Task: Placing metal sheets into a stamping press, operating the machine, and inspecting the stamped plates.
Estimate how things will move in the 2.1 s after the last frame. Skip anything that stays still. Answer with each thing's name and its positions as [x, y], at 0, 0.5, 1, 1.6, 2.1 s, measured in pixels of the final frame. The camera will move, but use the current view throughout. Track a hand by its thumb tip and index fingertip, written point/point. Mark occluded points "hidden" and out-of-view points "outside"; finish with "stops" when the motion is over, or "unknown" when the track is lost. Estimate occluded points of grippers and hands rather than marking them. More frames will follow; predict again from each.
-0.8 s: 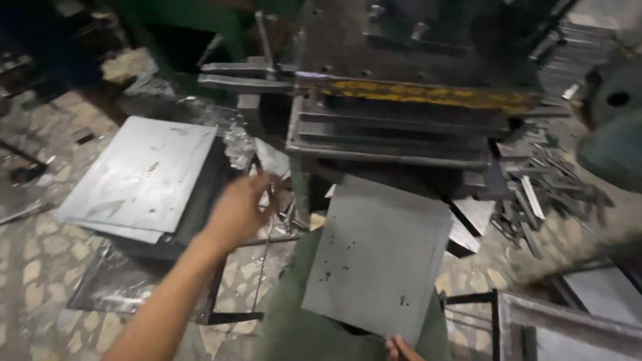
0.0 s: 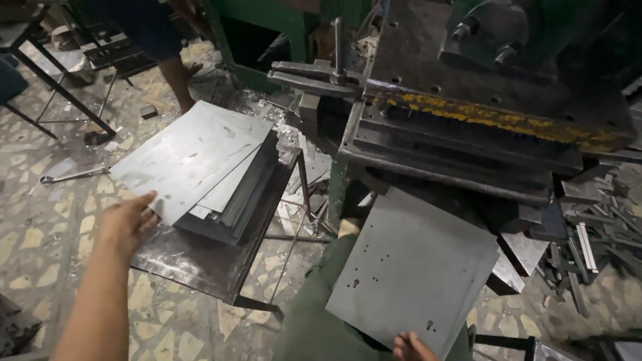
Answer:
plain gray metal sheet: [191, 160] [184, 162] [156, 218] [427, 222] [445, 170]
left hand: [151, 195]/[142, 199] [143, 198]/[157, 210] [117, 267]/[127, 261] [425, 287]/[424, 290] [380, 174]/[390, 182]
right hand: [412, 332]/[401, 333] [413, 339]/[402, 338] [397, 337]/[388, 338] [444, 308]/[434, 297] [473, 194]/[457, 196]

